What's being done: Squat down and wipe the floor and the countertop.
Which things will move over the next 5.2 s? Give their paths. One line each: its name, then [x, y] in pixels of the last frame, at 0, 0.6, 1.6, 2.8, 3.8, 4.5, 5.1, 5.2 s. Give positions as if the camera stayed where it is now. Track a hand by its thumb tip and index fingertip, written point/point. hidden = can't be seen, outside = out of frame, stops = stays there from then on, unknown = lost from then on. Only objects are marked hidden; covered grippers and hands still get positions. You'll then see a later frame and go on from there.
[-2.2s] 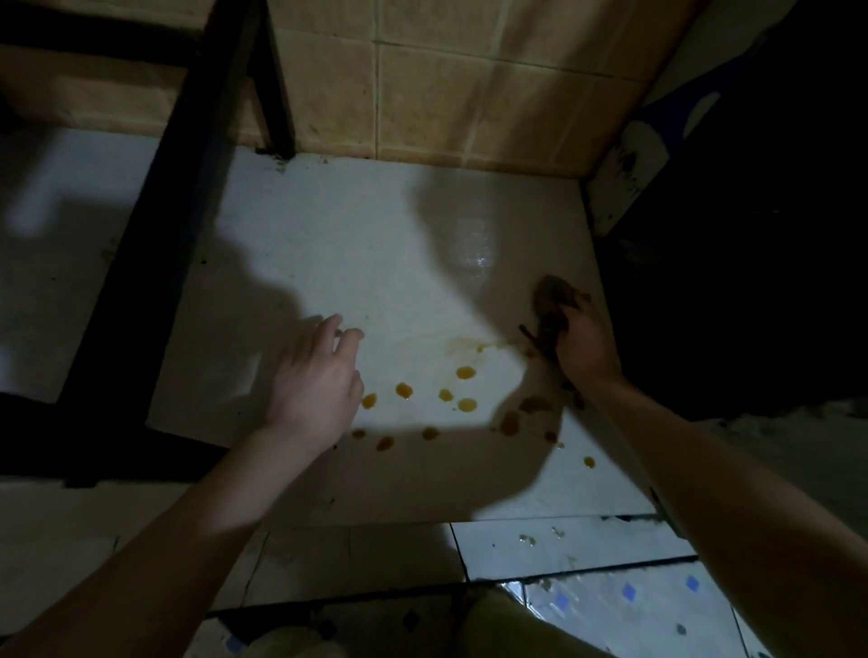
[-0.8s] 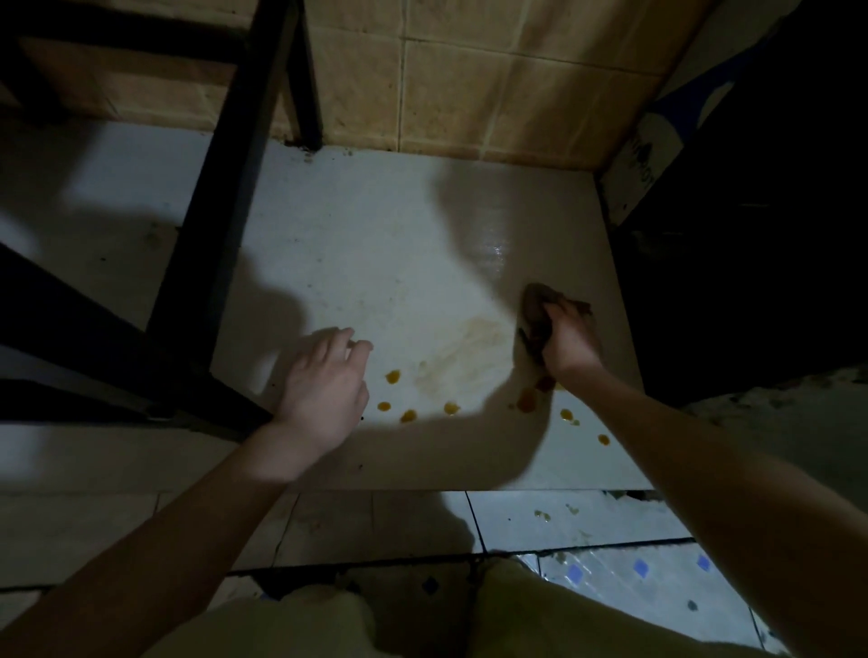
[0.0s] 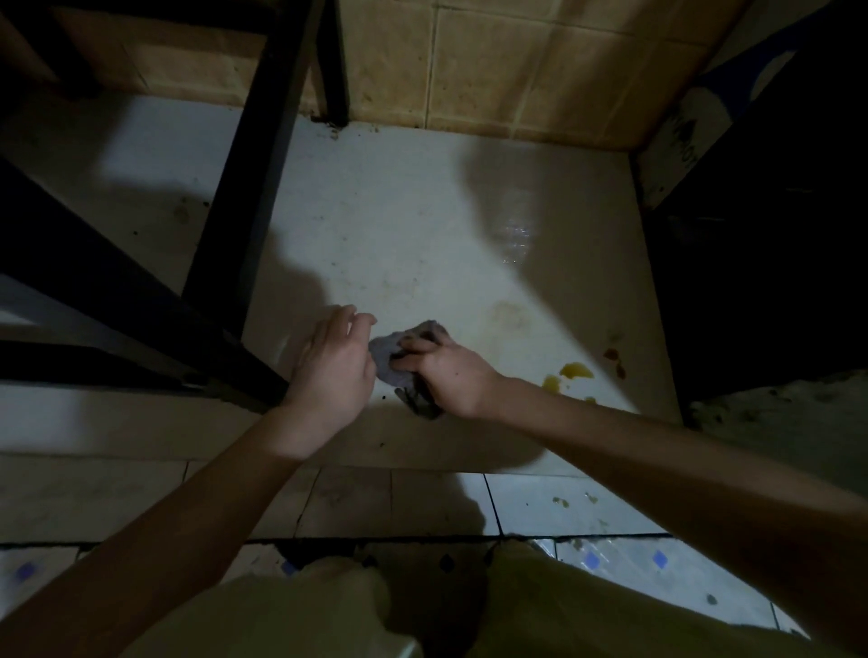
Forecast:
gray cleaning rag: [403, 358] [476, 369] [550, 388] [474, 380] [446, 392] [627, 345] [491, 342] [489, 350]
left hand: [361, 358]/[367, 325] [408, 362]/[415, 328] [397, 405]/[409, 369] [359, 413]/[370, 379] [374, 393]/[384, 362] [393, 376]/[400, 345] [402, 365]/[409, 335] [406, 367]/[413, 336]
right hand: [423, 381]/[390, 359] [499, 400]/[478, 359] [562, 424]/[550, 386] [496, 434]/[478, 408] [462, 429]/[442, 407] [635, 375]/[629, 339] [499, 377]/[481, 345] [507, 394]/[486, 358]

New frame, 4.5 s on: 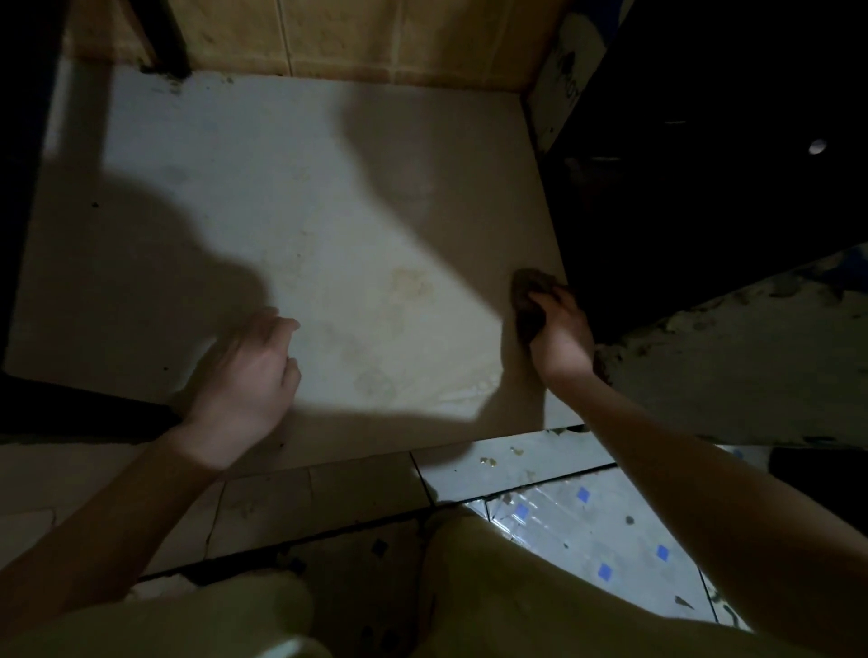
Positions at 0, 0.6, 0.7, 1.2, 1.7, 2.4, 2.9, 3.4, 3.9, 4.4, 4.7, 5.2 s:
gray cleaning rag: [532, 297] [390, 314] [389, 323] [533, 353] [428, 369] [483, 348] [426, 340] [358, 347] [525, 352] [386, 343] [389, 349] [389, 284]
left hand: [283, 368]/[287, 332] [292, 355]/[296, 319] [296, 356]/[301, 320] [321, 363]/[327, 328] [288, 375]/[293, 340] [273, 380]/[279, 344] [268, 371]/[274, 335] [278, 374]/[284, 340] [344, 360]/[355, 328] [340, 329]/[349, 296] [319, 334]/[324, 299] [226, 331]/[232, 283]
right hand: [542, 326]/[533, 291] [403, 350]/[380, 318] [414, 367]/[388, 332] [559, 386]/[534, 347] [441, 405]/[420, 371] [503, 388]/[478, 349] [434, 381]/[418, 344] [390, 383]/[357, 353] [552, 385]/[529, 347] [393, 410]/[382, 371] [424, 412]/[398, 374] [419, 286]/[388, 279]

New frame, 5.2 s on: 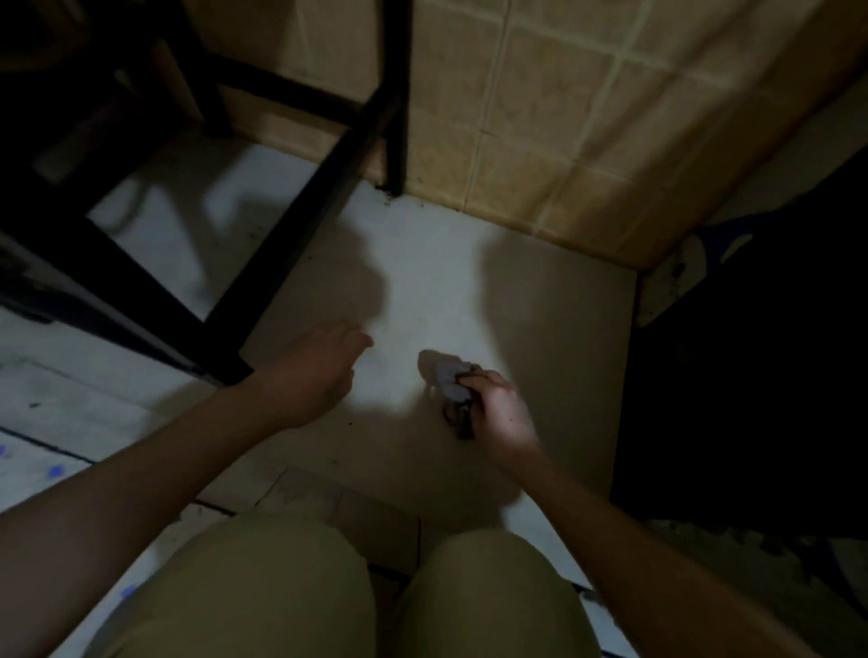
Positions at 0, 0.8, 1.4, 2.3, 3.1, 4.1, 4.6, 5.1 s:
gray cleaning rag: [454, 384] [505, 264] hidden hidden hidden hidden hidden hidden
left hand: [341, 373]/[358, 345] [405, 219]/[438, 177] unknown
right hand: [474, 395]/[456, 380] [535, 283]/[512, 245] unknown

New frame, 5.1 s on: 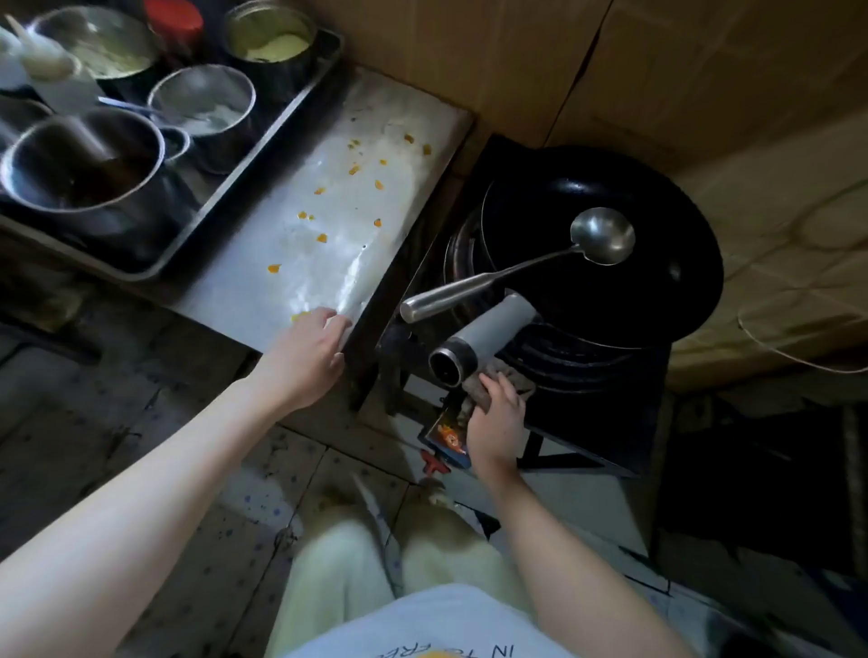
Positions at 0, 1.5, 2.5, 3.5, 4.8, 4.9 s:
gray cleaning rag: [494, 383] [431, 330] [362, 308] [303, 255] [318, 239] [302, 232]
left hand: [339, 350]/[345, 318] [289, 260]/[313, 241] [237, 277]/[259, 253] [179, 283]/[192, 255] [220, 251]/[236, 226] [225, 250]/[241, 227]
right hand: [486, 402]/[485, 372] [416, 356]/[434, 327] [354, 335]/[361, 306] [305, 277]/[296, 250] [318, 265]/[312, 236] [305, 255]/[296, 228]

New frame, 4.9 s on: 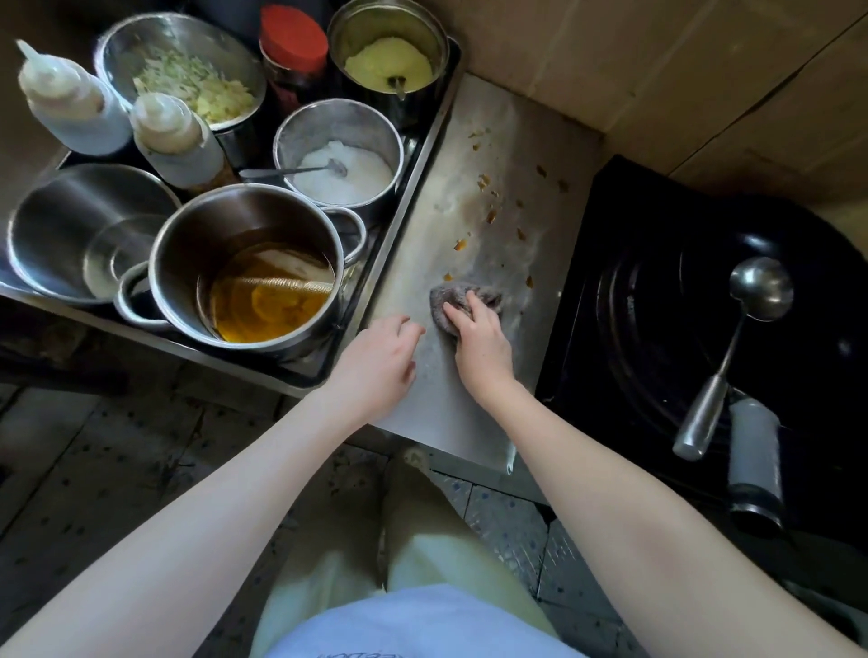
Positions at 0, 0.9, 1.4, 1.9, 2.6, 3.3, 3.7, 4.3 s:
gray cleaning rag: [458, 305] [457, 233] [539, 227] [488, 237] [510, 157] [551, 133] [468, 147] [490, 110]
left hand: [414, 356]/[420, 322] [432, 309]/[432, 282] [442, 280]/[441, 256] [436, 279]/[438, 252] [448, 233]/[447, 205] [445, 235]/[445, 206] [451, 225]/[449, 199] [450, 223]/[447, 199]
right hand: [467, 333]/[448, 300] [468, 258]/[448, 231] [544, 255]/[535, 222] [503, 265]/[481, 232] [518, 181]/[509, 151] [549, 151]/[554, 130] [486, 170]/[462, 145] [501, 137]/[491, 105]

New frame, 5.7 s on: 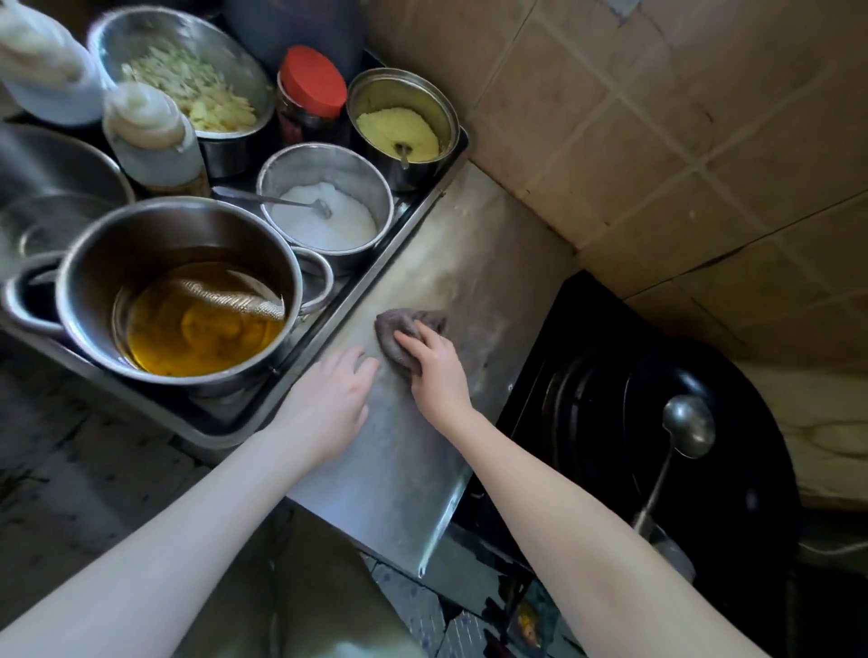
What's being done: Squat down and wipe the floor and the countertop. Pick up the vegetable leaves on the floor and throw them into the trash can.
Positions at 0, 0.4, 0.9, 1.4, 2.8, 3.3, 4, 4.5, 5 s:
gray cleaning rag: [406, 334] [420, 314] [378, 385] [361, 445] [406, 381] [411, 397] [411, 397] [411, 397] hidden
left hand: [345, 419]/[359, 384] [314, 447]/[328, 412] [309, 459]/[329, 414] [319, 443]/[342, 411] [311, 455]/[333, 410] [380, 489]/[402, 452] outside/[582, 622] outside outside
right hand: [419, 370]/[398, 337] [429, 355]/[414, 315] [385, 425]/[370, 380] [367, 492]/[354, 439] [408, 419]/[402, 375] [438, 509]/[448, 462] outside outside outside

